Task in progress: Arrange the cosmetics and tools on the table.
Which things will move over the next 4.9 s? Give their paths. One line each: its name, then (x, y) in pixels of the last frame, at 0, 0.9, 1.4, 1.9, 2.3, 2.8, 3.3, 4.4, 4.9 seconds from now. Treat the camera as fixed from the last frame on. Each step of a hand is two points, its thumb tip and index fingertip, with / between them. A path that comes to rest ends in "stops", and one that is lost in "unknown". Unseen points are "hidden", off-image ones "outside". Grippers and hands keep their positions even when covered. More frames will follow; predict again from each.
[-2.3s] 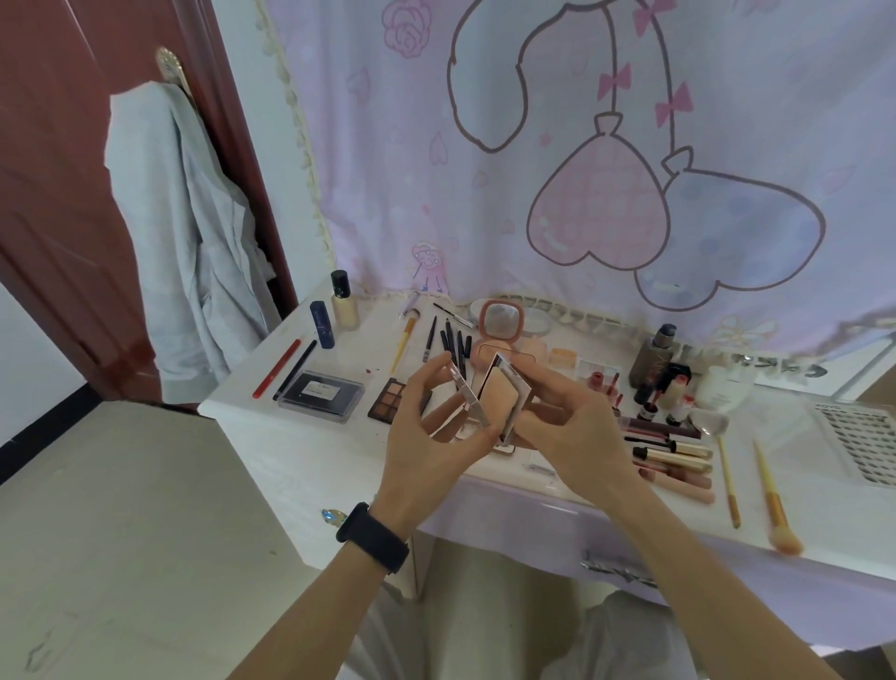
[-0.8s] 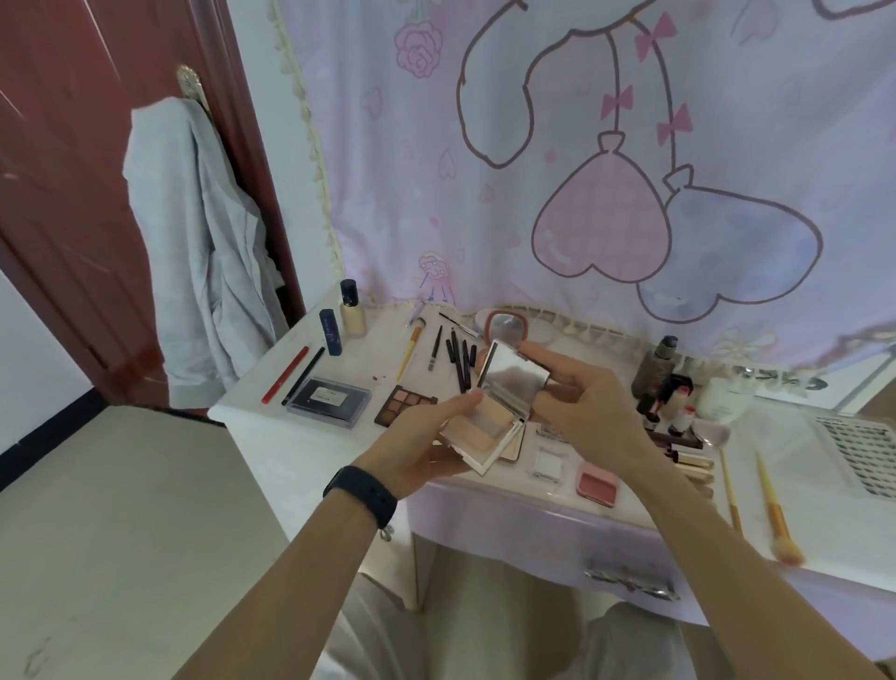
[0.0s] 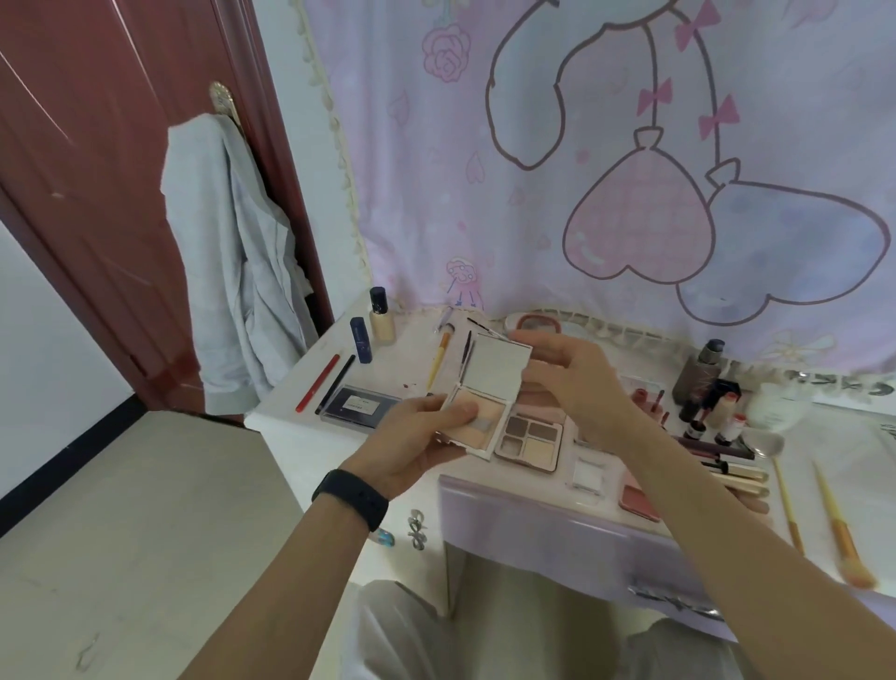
silver mirrored powder compact: (484, 397) (494, 422) (492, 421) (481, 414) (478, 411) (470, 407) (472, 409) (477, 401) (477, 401)
brown nine-pan eyeshadow palette: (438, 418) (438, 418) (440, 415) (432, 415) (425, 407) stops
black rectangular powder compact: (360, 408) (360, 408) (360, 408) (360, 408) (360, 408) (360, 408) (360, 408) (352, 406) (389, 396)
left hand: (475, 408)/(482, 408) (507, 475)/(467, 431) (505, 466)/(459, 415) (445, 447)/(416, 396) (437, 436)/(406, 384) (432, 428)/(397, 393) (426, 427)/(399, 395) (279, 448)/(260, 402) (296, 434)/(284, 392)
right hand: (524, 374)/(511, 340) (540, 415)/(523, 367) (524, 390)/(518, 382) (514, 384)/(514, 387) (511, 380)/(514, 384) (499, 373)/(507, 385) (504, 375)/(512, 381) (340, 426)/(364, 399) (379, 417)/(394, 400)

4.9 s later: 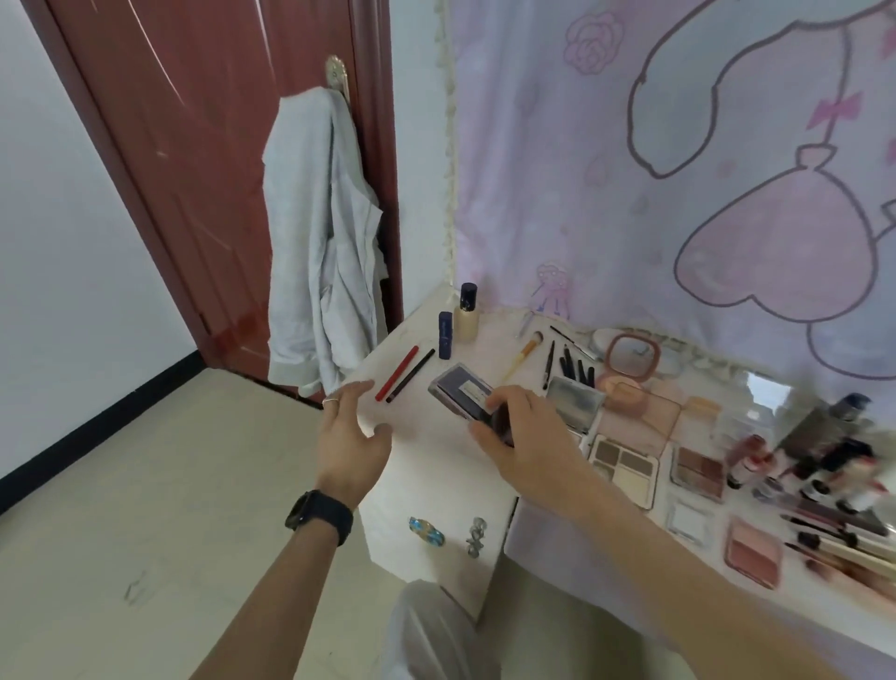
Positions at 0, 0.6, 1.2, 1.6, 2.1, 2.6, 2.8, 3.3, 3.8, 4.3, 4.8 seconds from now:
black rectangular powder compact: (470, 398) (641, 482) (670, 480) (654, 488) (649, 499) (646, 503) (643, 504) (639, 507) (640, 517) (638, 493) (620, 484)
left hand: (379, 424)/(372, 379) (697, 510)/(664, 479) (736, 515)/(695, 463) (701, 507)/(667, 458) (654, 543)/(652, 450) (665, 553)/(648, 457) (666, 549)/(641, 458) (678, 540)/(642, 460) (694, 528)/(644, 463) (647, 481)/(651, 465) (685, 519)/(634, 435)
right hand: (473, 424)/(487, 407) (705, 531)/(689, 509) (756, 524)/(735, 485) (704, 551)/(710, 486) (691, 565)/(717, 492) (681, 558)/(702, 486) (685, 559)/(684, 494) (670, 568)/(669, 504) (665, 575)/(666, 518) (649, 532)/(686, 501) (656, 540)/(656, 489)

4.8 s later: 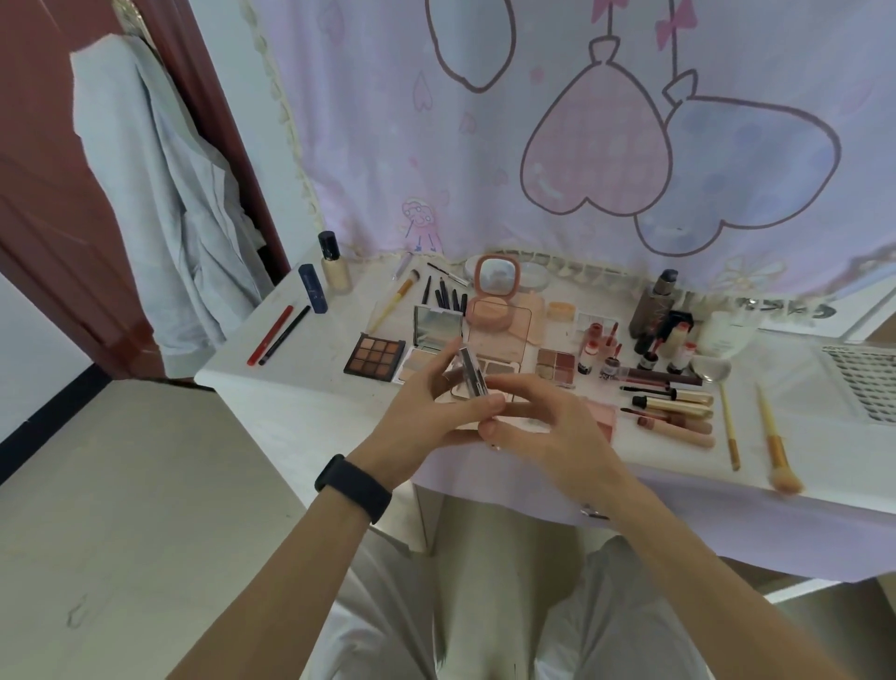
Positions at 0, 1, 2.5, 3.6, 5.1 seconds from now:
black rectangular powder compact: (477, 390) (494, 418) (352, 351) (319, 344) (324, 343)
left hand: (502, 401)/(472, 341) (501, 430)/(491, 339) (316, 381)/(320, 364) (330, 368)/(260, 335) (242, 349)/(250, 353)
right hand: (483, 426)/(481, 382) (506, 430)/(486, 385) (401, 325)/(386, 323) (353, 300)/(338, 302) (320, 440)/(310, 418)

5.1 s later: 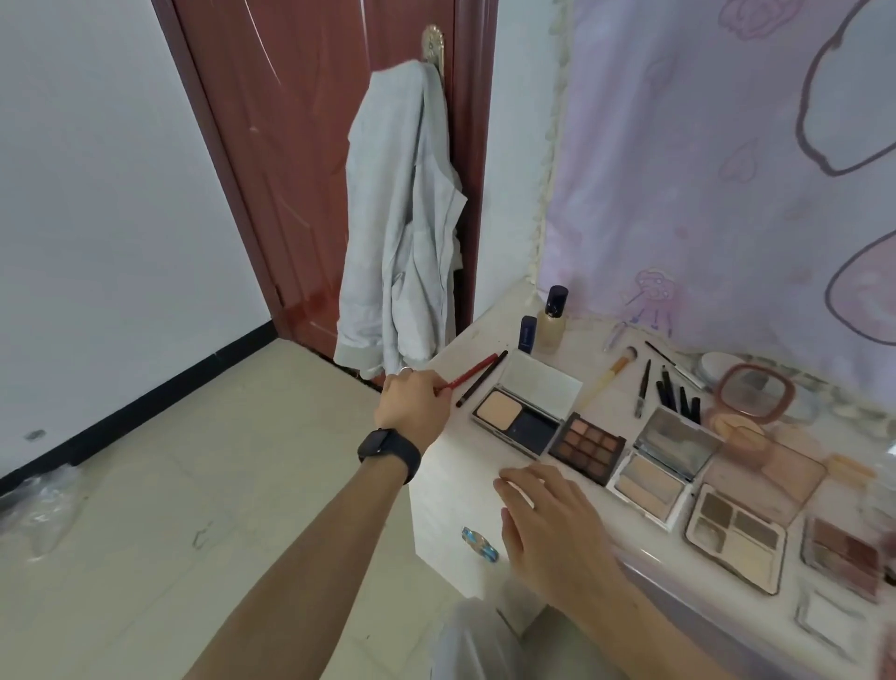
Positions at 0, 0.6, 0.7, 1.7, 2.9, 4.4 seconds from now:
red makeup pencil: (468, 374) (507, 405) (536, 441) (631, 497) (629, 367) (616, 376)
small red pencil cap: hidden hidden hidden (854, 570) (780, 360) hidden
left hand: (444, 386)/(446, 390) (461, 424)/(471, 416) (489, 446)/(505, 436) (605, 492)/(630, 546) (645, 366)/(619, 366) (618, 366)/(604, 358)
right hand: (505, 523)/(499, 493) (551, 441)/(556, 427) (585, 433)/(580, 430) (887, 569)/(858, 570) (797, 365)/(796, 346) (647, 365)/(655, 371)

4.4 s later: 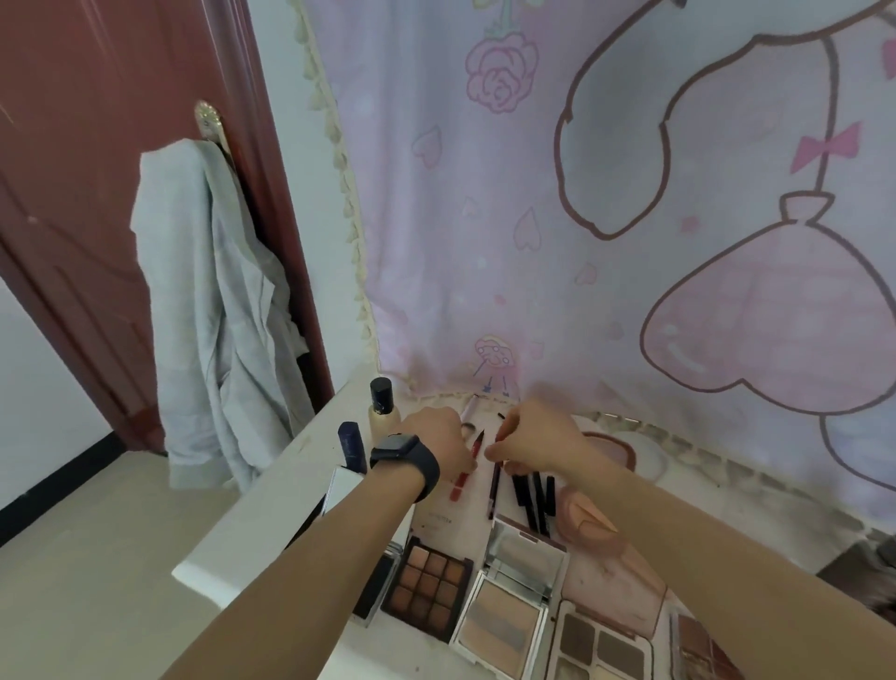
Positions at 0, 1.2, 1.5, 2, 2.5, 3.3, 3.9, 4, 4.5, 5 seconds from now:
black makeup pencil: (308, 522) (308, 522) (308, 522) (305, 503) (258, 554) outside (419, 677) (423, 640) (433, 474) (473, 432)
small black pencil cap: hidden hidden hidden hidden hidden hidden outside outside (647, 574) (581, 428)
left hand: (468, 454)/(448, 451) (269, 501)/(271, 496) (272, 550)/(279, 544) (268, 550)/(255, 540) (183, 629)/(196, 611) outside outside outside (426, 495)/(433, 504) (483, 438)/(458, 444)
right hand: (489, 456)/(501, 458) (412, 647)/(389, 621) outside outside outside outside outside outside (672, 576)/(642, 568) (603, 433)/(580, 420)

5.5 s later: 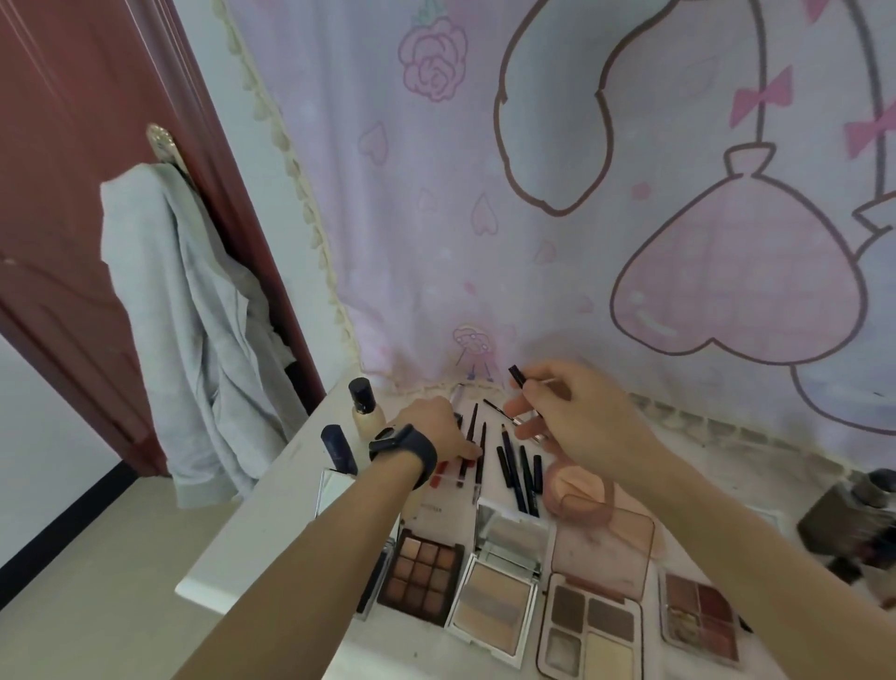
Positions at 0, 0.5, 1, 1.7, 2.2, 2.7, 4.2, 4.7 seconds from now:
black makeup pencil: (468, 444) (468, 456) (460, 463) stops
small black pencil cap: (518, 377) (520, 370) (489, 394) (455, 449) (473, 458) (466, 457) stops
navy blue cosmetic tube: (337, 449) (337, 449) (337, 449) (337, 449) (337, 449) (337, 449) (325, 414) (512, 643)
left hand: (479, 446)/(449, 443) (474, 447)/(448, 442) (449, 442)/(436, 440) (266, 449)/(276, 433) (255, 504)/(284, 477) (259, 502)/(282, 475) (257, 484)/(276, 464) (496, 652)/(513, 637)
right hand: (528, 379)/(510, 378) (523, 373)/(513, 369) (485, 402)/(488, 399) (455, 433)/(463, 444) (470, 441)/(479, 445) (478, 436)/(484, 452) (346, 402)/(339, 389) (575, 650)/(553, 644)

